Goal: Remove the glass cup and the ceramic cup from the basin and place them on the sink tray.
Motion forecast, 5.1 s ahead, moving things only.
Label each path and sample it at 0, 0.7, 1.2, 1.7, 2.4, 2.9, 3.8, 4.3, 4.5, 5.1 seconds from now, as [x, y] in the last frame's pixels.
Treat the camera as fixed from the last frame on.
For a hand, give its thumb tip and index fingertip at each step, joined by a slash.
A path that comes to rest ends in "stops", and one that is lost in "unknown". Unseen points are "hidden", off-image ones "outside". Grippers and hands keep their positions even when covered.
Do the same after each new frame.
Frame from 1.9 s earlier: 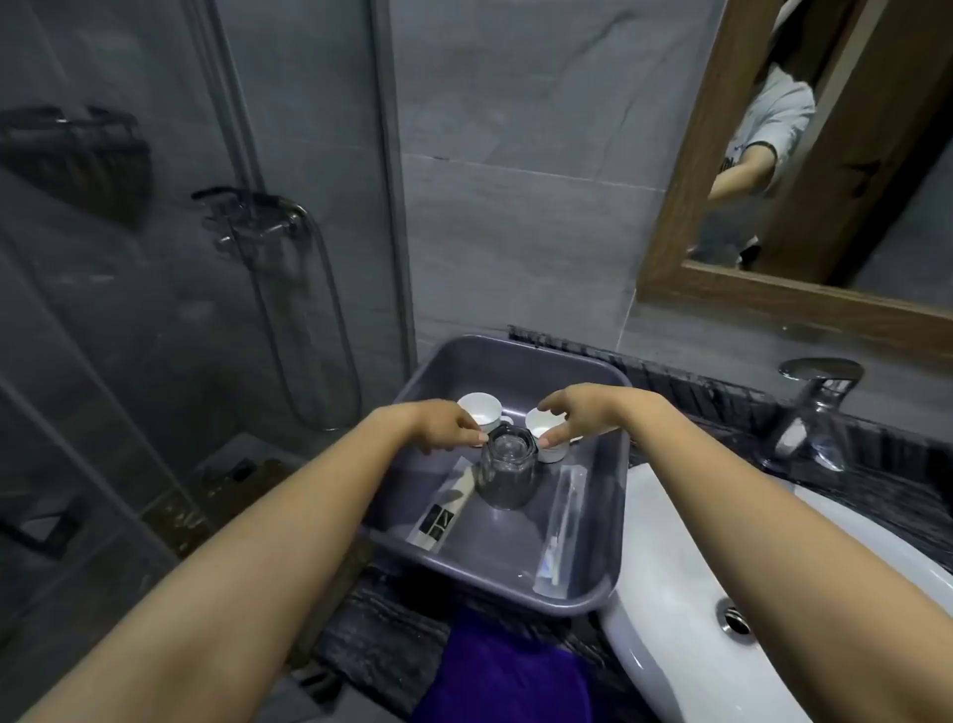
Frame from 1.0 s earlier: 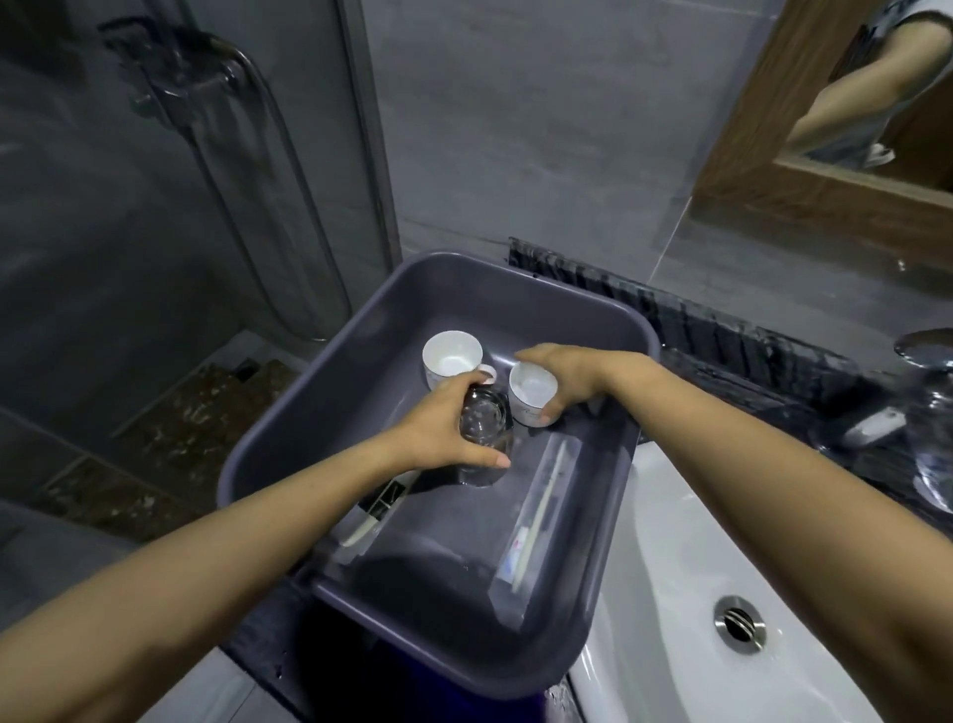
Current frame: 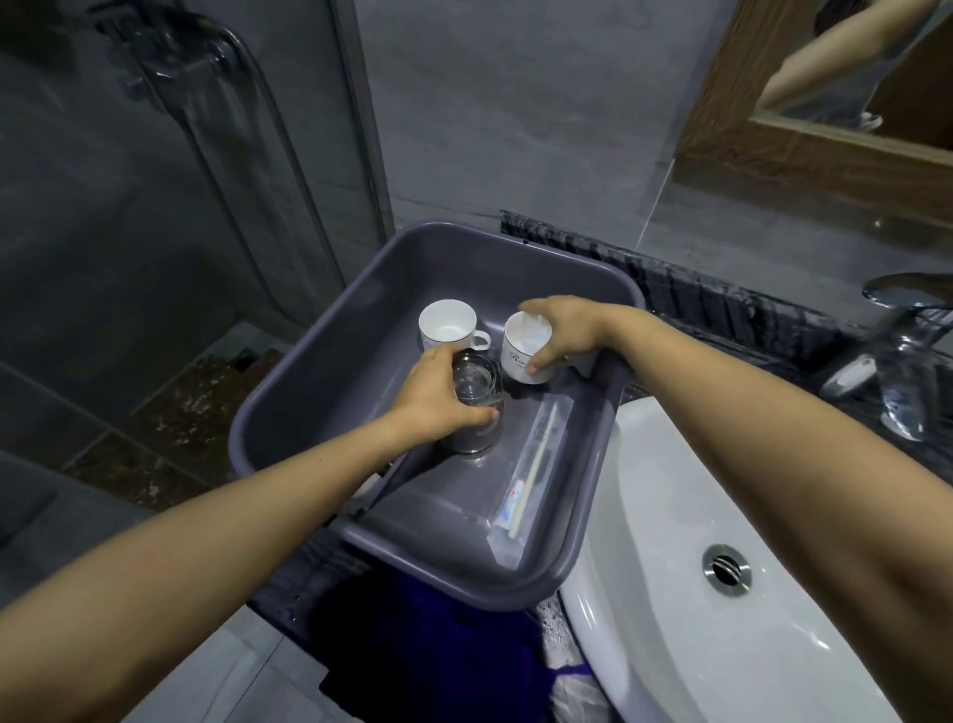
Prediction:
clear glass tumbler: [475, 400] [486, 331] [862, 445] outside outside outside outside outside stops
white ceramic cup: [527, 347] [643, 301] outside outside outside outside outside outside outside outside
left hand: [496, 413]/[472, 349] [532, 350]/[495, 254] outside/[889, 302] outside outside outside outside outside outside outside
right hand: [527, 369]/[520, 304] [634, 337]/[639, 277] outside outside outside outside outside outside outside outside

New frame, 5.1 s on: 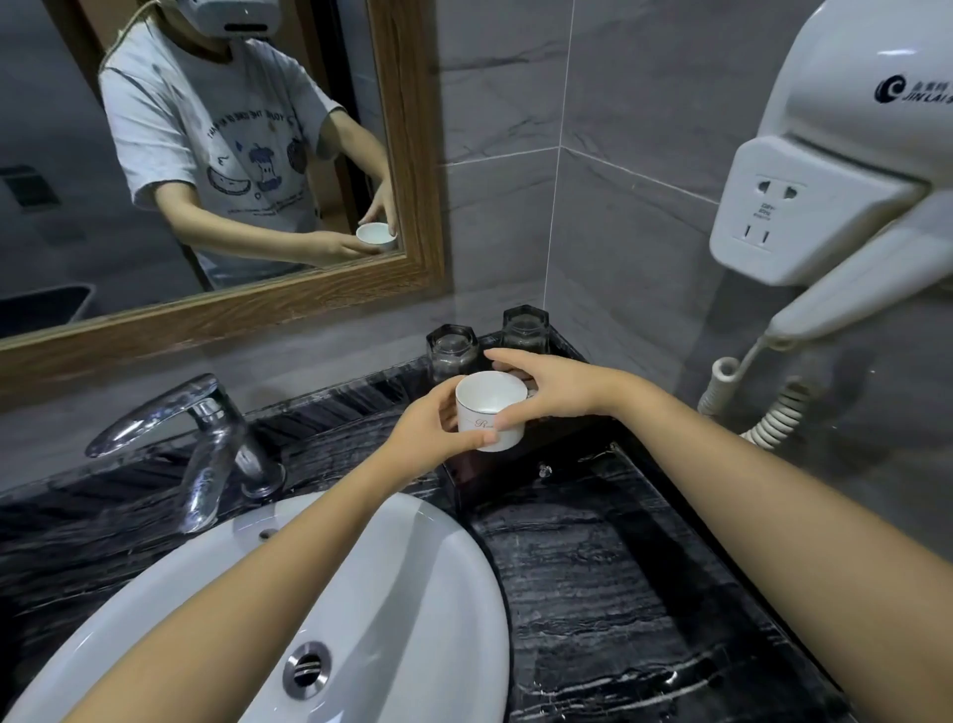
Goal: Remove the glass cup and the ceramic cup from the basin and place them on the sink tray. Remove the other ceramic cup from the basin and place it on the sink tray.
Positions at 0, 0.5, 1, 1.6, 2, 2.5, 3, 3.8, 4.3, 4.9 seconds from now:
white ceramic cup: [491, 410] [505, 404] [546, 389] stops
left hand: [498, 439]/[488, 382] [517, 431]/[498, 382] [556, 412]/[537, 372] [564, 411]/[540, 367] [527, 406]/[503, 370] [447, 548]/[425, 495] outside outside outside outside
right hand: [490, 419]/[487, 352] [539, 384]/[532, 388] [575, 379]/[569, 378] [583, 376]/[575, 375] [590, 379]/[599, 380] [482, 559]/[513, 499] outside/[264, 699] outside outside outside

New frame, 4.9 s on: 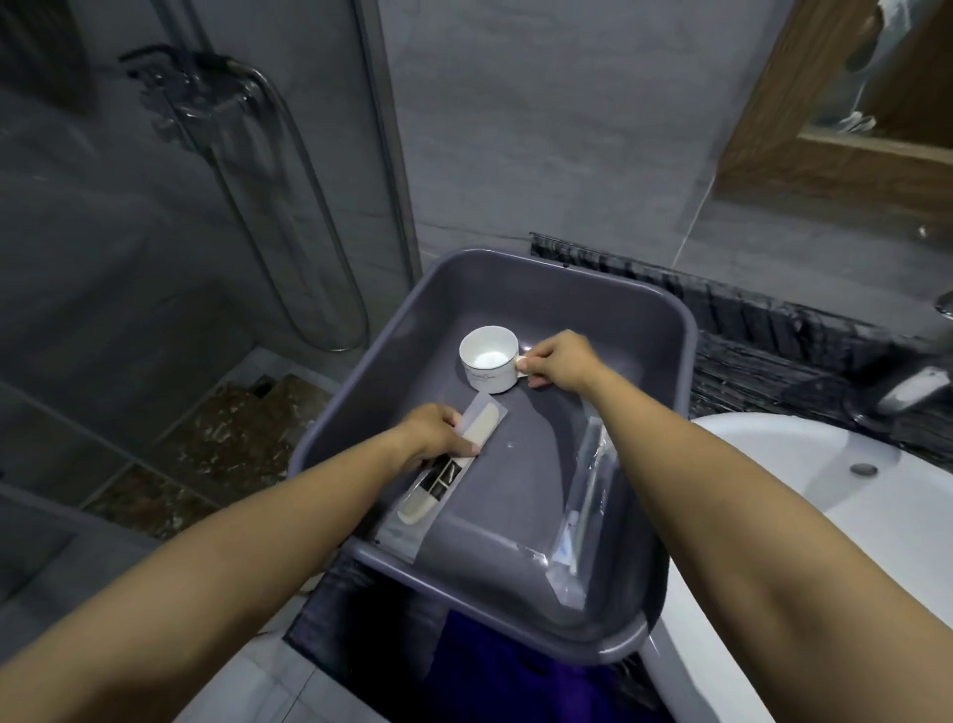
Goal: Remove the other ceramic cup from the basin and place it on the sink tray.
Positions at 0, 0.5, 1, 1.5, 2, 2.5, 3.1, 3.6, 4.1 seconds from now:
white ceramic cup: [490, 359] [549, 325] [609, 343] [638, 332] [704, 303] outside outside outside outside
packaged comb: [444, 473] [547, 492] [582, 507] [577, 518] [575, 456] [878, 455] outside outside outside
packaged toothbrush: [584, 510] [584, 510] [587, 498] [590, 484] [594, 469] hidden hidden hidden hidden
left hand: [480, 452]/[472, 437] [570, 458]/[571, 449] [605, 477]/[599, 461] [609, 493]/[617, 474] [598, 415]/[603, 401] [869, 376]/[874, 375] outside outside outside
right hand: [518, 368]/[522, 370] [592, 334]/[589, 335] [656, 354]/[650, 354] [690, 348]/[680, 340] [764, 326]/[748, 312] outside outside outside outside

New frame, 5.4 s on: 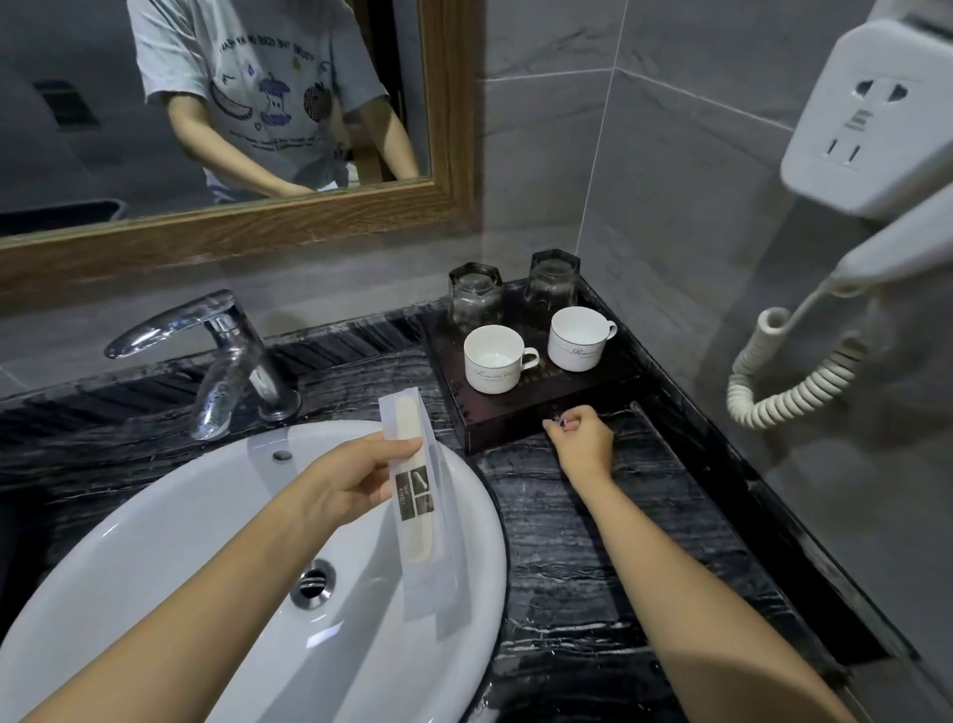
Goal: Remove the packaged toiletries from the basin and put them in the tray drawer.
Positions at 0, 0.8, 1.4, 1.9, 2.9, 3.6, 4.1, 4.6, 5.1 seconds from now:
packaged comb: [415, 493] [466, 523] [479, 548] [428, 516] [452, 483] [478, 480] [505, 469] [501, 456] [545, 428]
packaged toothbrush: hidden hidden hidden [465, 549] hidden hidden hidden hidden [433, 477]
dark tray drawer: [554, 419] [594, 471] [621, 515] stops
packaged comb: hidden [520, 478] [520, 478] [516, 485] [530, 479] [551, 490] stops
left hand: [421, 448]/[422, 441] [465, 471]/[465, 465] [476, 490]/[478, 482] [426, 463]/[427, 459] [440, 437]/[438, 431] [464, 434]/[463, 426] [483, 422]/[474, 415] [463, 405]/[471, 406] [419, 403]/[434, 419]
right hand: [549, 422]/[562, 424] [589, 479]/[605, 487] [621, 527]/[636, 529] [524, 473]/[541, 490] [533, 493]/[542, 484] [515, 449]/[517, 462] [506, 473]/[516, 460] [515, 449]/[516, 454] [561, 411]/[559, 418]

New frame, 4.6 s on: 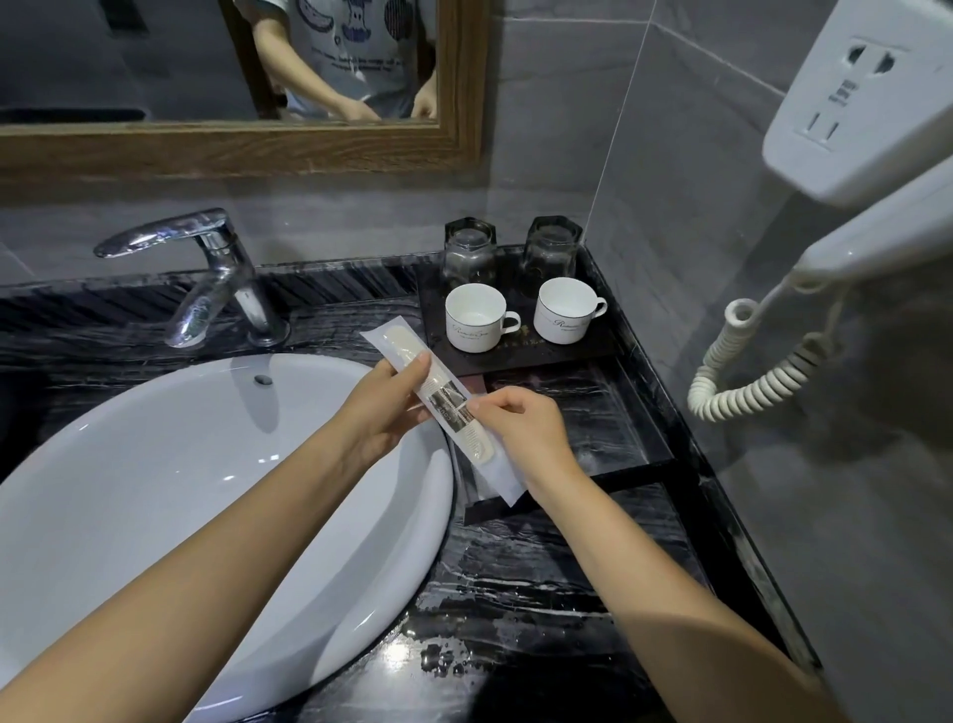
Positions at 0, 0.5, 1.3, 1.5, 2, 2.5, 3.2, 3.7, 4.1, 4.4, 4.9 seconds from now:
packaged comb: [450, 407] [498, 388] [485, 383] [498, 378] [534, 412] [530, 425] [516, 430] [514, 430] [535, 441] stops
packaged toothbrush: hidden [389, 419] [385, 464] [401, 466] [391, 471] [366, 458] [369, 451] [372, 456] [413, 411] [461, 393] [516, 408]
left hand: [428, 355]/[436, 357] [387, 346]/[399, 364] [439, 422]/[434, 421] [454, 426]/[452, 424] [438, 408]/[433, 417] [385, 376]/[382, 400] [382, 371]/[380, 397] [388, 376]/[386, 400] [425, 323]/[430, 350] [470, 319]/[476, 328] [505, 369]/[512, 354]
right hand: [469, 405]/[467, 409] [521, 375]/[517, 381] [536, 357]/[502, 380] [506, 386]/[489, 389] [544, 401]/[535, 405] [535, 415]/[539, 416] [530, 426]/[523, 424] [529, 423]/[526, 422] [453, 424]/[448, 434] [484, 432]/[475, 445] [548, 445]/[537, 451]

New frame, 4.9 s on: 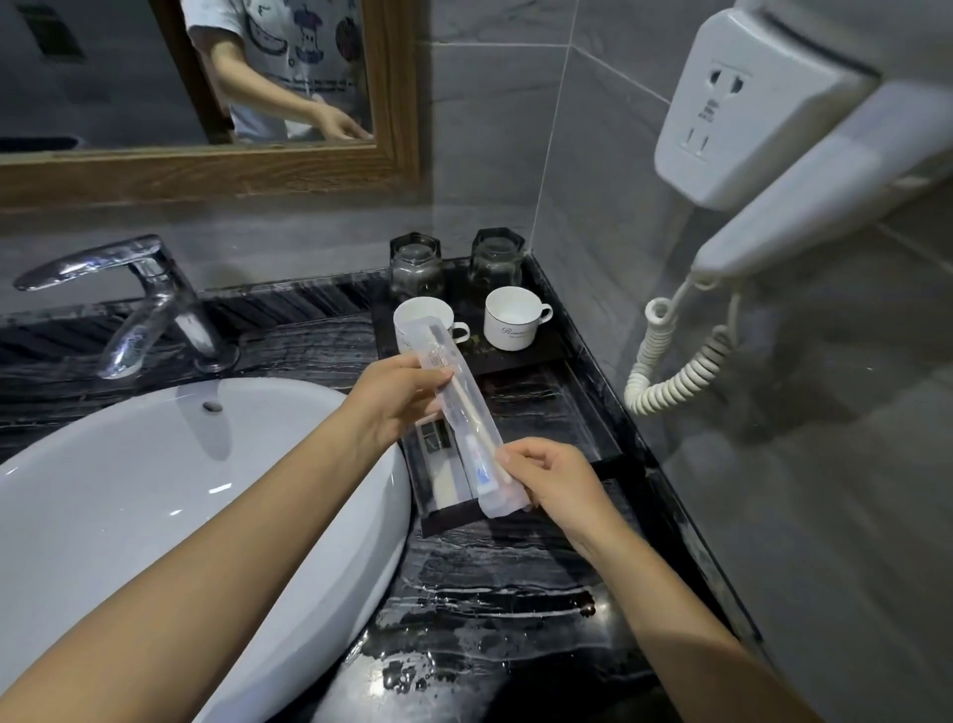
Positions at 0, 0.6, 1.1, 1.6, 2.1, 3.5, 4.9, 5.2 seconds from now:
packaged toothbrush: [463, 416] [494, 420] [504, 421] [514, 442] [541, 441] [509, 431] stops
left hand: [451, 379]/[457, 364] [461, 350]/[479, 367] [472, 380]/[481, 372] [480, 405]/[482, 390] [456, 383]/[449, 371] [455, 416]/[440, 369] stops
right hand: [496, 450]/[486, 457] [520, 461]/[515, 453] [534, 445]/[528, 447] [533, 450]/[525, 452] [545, 437]/[541, 439] [507, 443]/[513, 435] [514, 438]/[507, 429] [515, 436]/[512, 432]

